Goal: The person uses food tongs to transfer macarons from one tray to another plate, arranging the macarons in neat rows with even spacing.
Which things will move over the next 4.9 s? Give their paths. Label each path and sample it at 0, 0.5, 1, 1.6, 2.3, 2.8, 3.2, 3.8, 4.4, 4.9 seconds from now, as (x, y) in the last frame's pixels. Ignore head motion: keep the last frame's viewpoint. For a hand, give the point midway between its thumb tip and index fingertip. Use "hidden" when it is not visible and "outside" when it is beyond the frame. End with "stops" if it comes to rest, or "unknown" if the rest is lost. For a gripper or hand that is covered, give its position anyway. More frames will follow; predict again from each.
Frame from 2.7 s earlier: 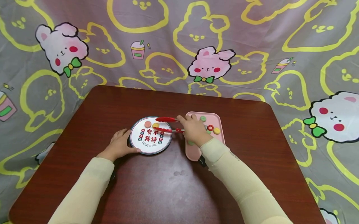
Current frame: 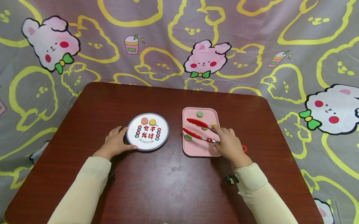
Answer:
red food tongs: (210, 134) (213, 136) (217, 139) (220, 142) (222, 144) (220, 144) (218, 143) stops
right hand: (214, 135) (217, 137) (220, 140) (222, 143) (223, 145) (220, 144) (219, 143) stops

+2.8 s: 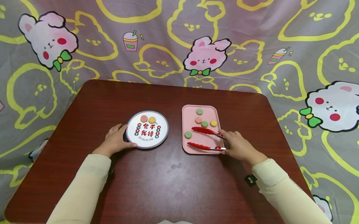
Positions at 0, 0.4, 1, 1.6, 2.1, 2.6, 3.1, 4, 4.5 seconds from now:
red food tongs: (220, 142) (217, 141) (216, 140) (216, 139) (216, 139) (216, 139) (215, 134) (211, 120) (206, 118)
green macaron: (188, 134) (188, 134) (188, 134) (188, 135) (188, 134) (188, 133) (188, 127) (184, 112) (178, 110)
right hand: (220, 142) (219, 141) (218, 139) (218, 139) (218, 139) (218, 139) (217, 135) (214, 121) (207, 118)

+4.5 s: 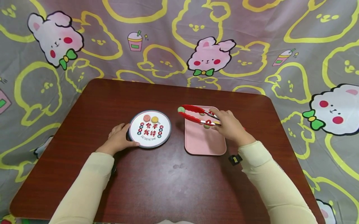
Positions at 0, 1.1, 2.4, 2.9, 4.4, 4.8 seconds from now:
red food tongs: (209, 118) (189, 116) (175, 121) (172, 122) (163, 126) (162, 126)
green macaron: (181, 110) (162, 110) (148, 116) (145, 118) (140, 124) (138, 124)
right hand: (210, 119) (191, 118) (176, 122) (173, 122) (164, 125) (162, 125)

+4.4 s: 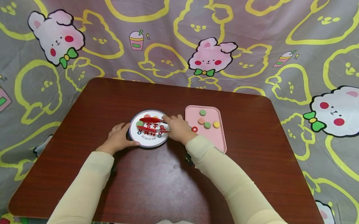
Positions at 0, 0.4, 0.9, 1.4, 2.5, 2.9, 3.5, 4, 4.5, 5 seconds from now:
red food tongs: (164, 126) (163, 126) (163, 125) (162, 126) (169, 120) (176, 117) (193, 114) (204, 115) (212, 117) (220, 120)
right hand: (165, 125) (163, 125) (162, 126) (162, 126) (170, 121) (177, 118) (197, 116) (208, 118) (216, 119) (223, 123)

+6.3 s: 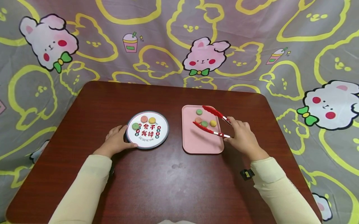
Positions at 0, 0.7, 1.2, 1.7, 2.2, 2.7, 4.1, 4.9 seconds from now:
red food tongs: (223, 126) (227, 129) (232, 130) (236, 128) (236, 127) (236, 127) (237, 128) (237, 124)
right hand: (227, 129) (230, 131) (234, 132) (238, 131) (238, 129) (238, 128) (239, 129) (239, 125)

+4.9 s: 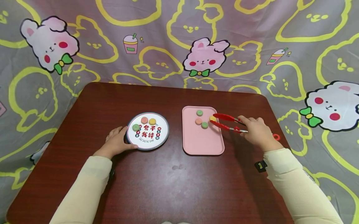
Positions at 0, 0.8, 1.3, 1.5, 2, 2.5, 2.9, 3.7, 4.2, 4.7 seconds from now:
red food tongs: (237, 125) (228, 122) (222, 121) (219, 121) (213, 120) (205, 119) (199, 120) (188, 123) (182, 124) (175, 126)
yellow macaron: (213, 119) (203, 116) (197, 114) (194, 114) (187, 114) (180, 113) (173, 115) (162, 118) (156, 121) (149, 124)
right hand: (240, 126) (231, 123) (225, 122) (222, 122) (217, 120) (209, 121) (203, 122) (192, 124) (184, 125) (177, 127)

